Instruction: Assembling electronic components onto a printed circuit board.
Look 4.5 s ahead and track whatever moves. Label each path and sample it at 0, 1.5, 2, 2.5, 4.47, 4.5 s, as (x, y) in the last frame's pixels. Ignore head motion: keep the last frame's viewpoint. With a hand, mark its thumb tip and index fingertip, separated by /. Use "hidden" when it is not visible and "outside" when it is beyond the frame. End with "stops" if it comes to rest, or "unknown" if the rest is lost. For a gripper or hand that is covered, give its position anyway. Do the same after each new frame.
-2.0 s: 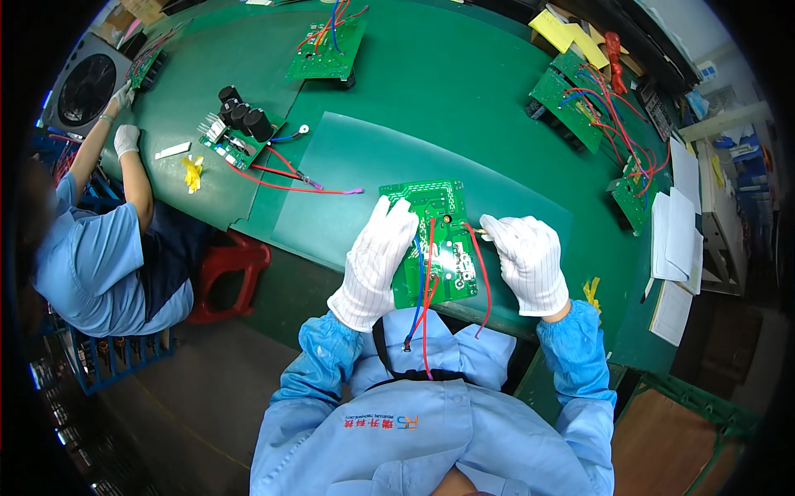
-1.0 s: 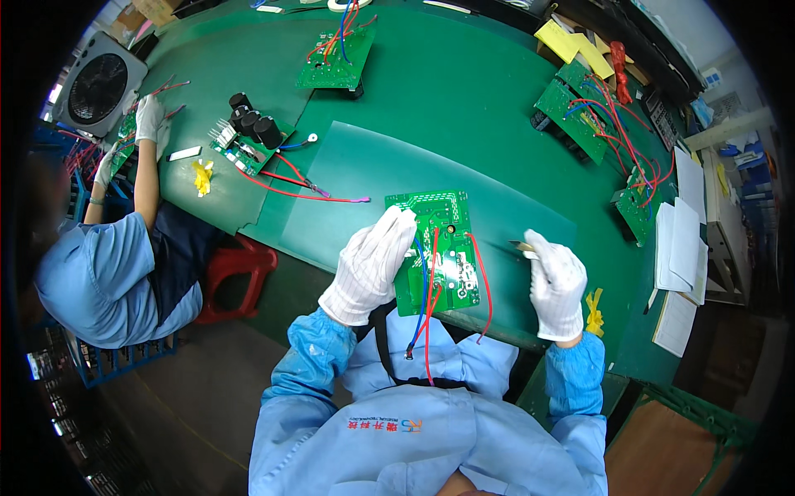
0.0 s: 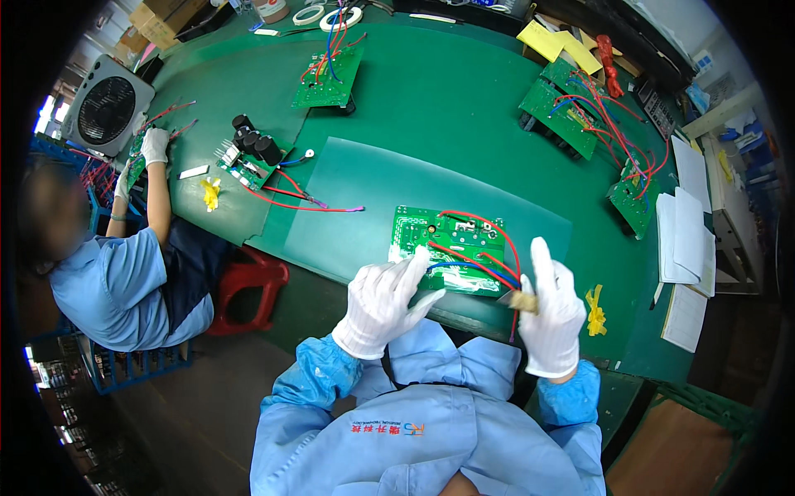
green circuit board with four black capacitors and wires: (448, 250) (458, 202) (461, 181) (463, 177) (452, 227) (452, 228)
small tape-wrapped metal blade tool: (520, 300) (527, 203) (527, 180) (526, 184) (462, 199) (462, 199)
left hand: (434, 294)/(422, 251) (418, 166)/(411, 163) (410, 146)/(408, 119) (404, 151)/(400, 114) (410, 184)/(418, 142) (410, 185)/(418, 142)
right hand: (516, 288)/(532, 246) (509, 199)/(511, 178) (516, 170)/(512, 173) (514, 178)/(512, 186) (497, 208)/(472, 184) (496, 208)/(471, 186)

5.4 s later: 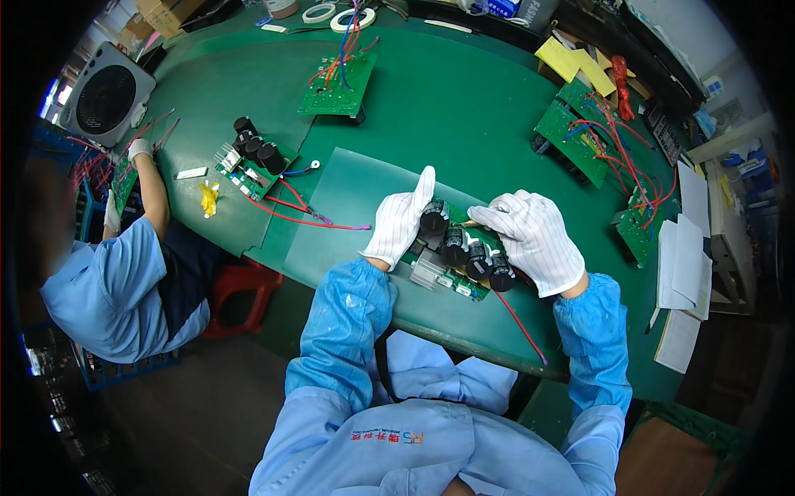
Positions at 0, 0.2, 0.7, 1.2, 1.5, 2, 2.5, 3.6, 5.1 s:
green circuit board with four black capacitors and wires: (460, 252) (460, 252) (458, 254) (464, 253) (470, 254) (468, 248) (459, 237) (456, 236) (453, 239)
small tape-wrapped metal blade tool: (473, 223) (474, 223) (475, 223) (575, 254) (587, 286) (599, 327) (606, 358) (591, 331) (501, 275)
left hand: (417, 204)/(427, 161) (415, 206)/(427, 163) (419, 206)/(427, 164) (420, 205)/(429, 169) (442, 204)/(451, 172) (436, 193)/(432, 168) (413, 171)/(420, 169) (408, 173)/(418, 172) (472, 279)/(486, 255)
right hand: (497, 226)/(481, 215) (497, 226)/(482, 216) (506, 229)/(484, 213) (587, 268)/(582, 238) (602, 342)/(611, 325) (599, 351)/(609, 342) (605, 366)/(610, 353) (590, 345)/(598, 326) (506, 291)/(501, 258)

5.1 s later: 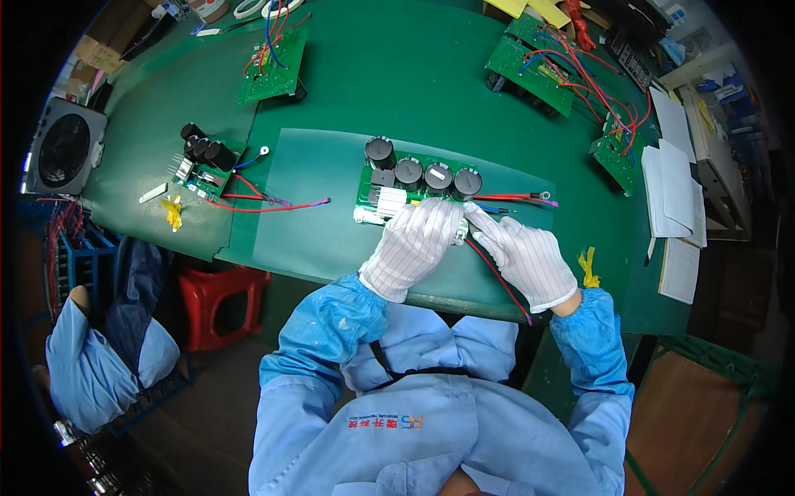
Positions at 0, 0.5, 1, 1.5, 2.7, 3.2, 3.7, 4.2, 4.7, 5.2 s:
green circuit board with four black capacitors and wires: (419, 195) (415, 194) (412, 194) (417, 194) (423, 197) (430, 227) (445, 219) stops
small tape-wrapped metal blade tool: (477, 223) (476, 223) (478, 215) hidden (500, 223) (515, 213) (533, 213) (531, 218) stops
strip of yellow tape: hidden (442, 209) (442, 209) (462, 165) (596, 254) stops
left hand: (447, 234)/(456, 205) (442, 238)/(451, 216) (440, 240)/(451, 219) (444, 243)/(458, 226) (388, 188)/(392, 151) (381, 191)/(390, 150) (368, 157)/(414, 176) (368, 157)/(424, 174) stops
right hand: (485, 239)/(473, 206) (484, 240)/(470, 209) (486, 234)/(468, 210) (516, 191)/(505, 159) (475, 230)/(485, 219) (492, 209)/(495, 224) (511, 220)/(508, 198) stops

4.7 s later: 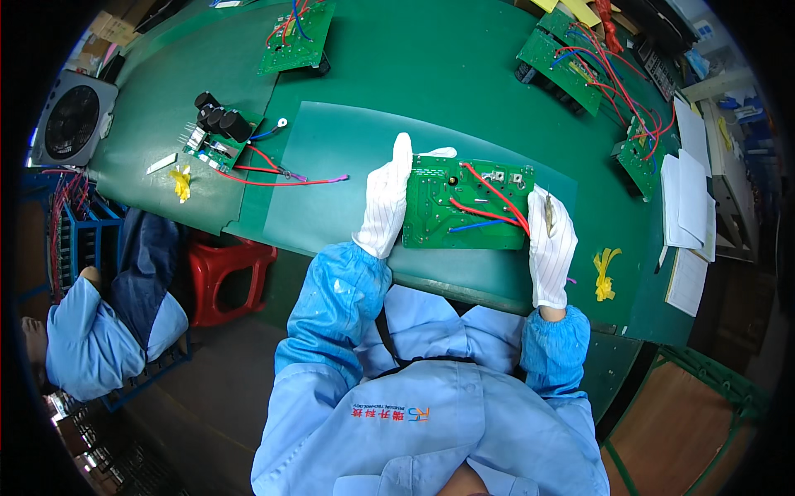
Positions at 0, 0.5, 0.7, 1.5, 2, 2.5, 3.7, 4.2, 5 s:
small tape-wrapped metal blade tool: (549, 213) (548, 214) (548, 213) (449, 253) (448, 255) (441, 262) (446, 255) stops
left hand: (397, 135)/(446, 156) (400, 139)/(444, 156) (398, 138)/(441, 157) (411, 146)/(435, 158) (427, 173)/(423, 140) (423, 170)/(423, 145) (414, 147)/(437, 157) (416, 151)/(433, 156) (415, 152)/(431, 156)
right hand: (529, 213)/(533, 190) (528, 210)/(533, 191) (530, 208)/(535, 191) (446, 266)/(458, 267) (445, 277)/(447, 265) (443, 275)/(447, 269) (444, 270)/(448, 269) (445, 271)/(448, 266) (444, 267)/(455, 264)

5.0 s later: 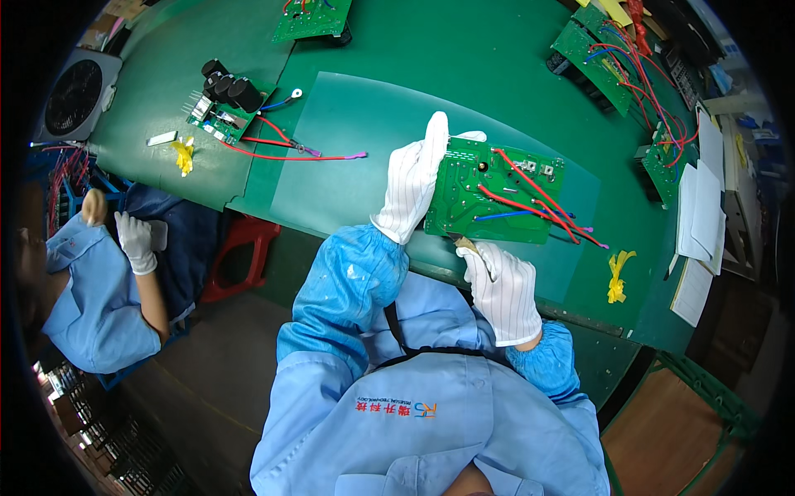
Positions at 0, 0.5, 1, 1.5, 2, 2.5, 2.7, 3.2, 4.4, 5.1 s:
small tape-wrapped metal blade tool: (466, 244) (463, 247) (464, 254) (505, 248) (514, 227) (515, 230) (513, 231) (500, 248) (510, 218) (512, 218)
left hand: (441, 132)/(454, 139) (436, 133)/(452, 142) (429, 122)/(467, 144) (434, 122)/(468, 140) (428, 115)/(476, 142) (431, 122)/(467, 145) (430, 126)/(462, 145) (435, 123)/(476, 147) (440, 133)/(466, 148) (442, 128)/(474, 149)
right hand: (462, 256)/(473, 254) (455, 265)/(464, 262) (460, 269)/(460, 260) (497, 258)/(505, 252) (521, 244)/(527, 220) (518, 242)/(524, 218) (517, 242)/(521, 220) (513, 257)/(510, 235) (529, 228)/(520, 209) (531, 233)/(520, 206)

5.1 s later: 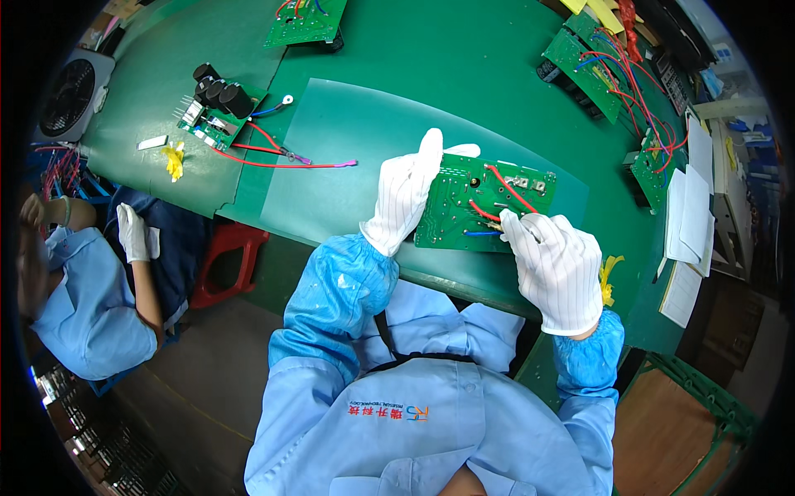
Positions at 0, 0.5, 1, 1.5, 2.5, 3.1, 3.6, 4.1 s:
small tape-wrapped metal blade tool: (499, 226) (496, 226) (505, 224) (517, 184) (498, 206) (492, 206) (484, 227) (487, 234)
left hand: (431, 136)/(462, 157) (431, 138)/(460, 155) (431, 134)/(468, 155) (435, 135)/(466, 152) (438, 150)/(452, 147) (433, 143)/(455, 153) (442, 160)/(450, 140) (441, 142)/(463, 149)
right hand: (518, 240)/(508, 214) (516, 238)/(505, 217) (521, 230)/(514, 207) (529, 196)/(527, 175) (516, 221)/(513, 195) (513, 219)/(508, 196) (500, 254)/(501, 215) (497, 263)/(504, 220)

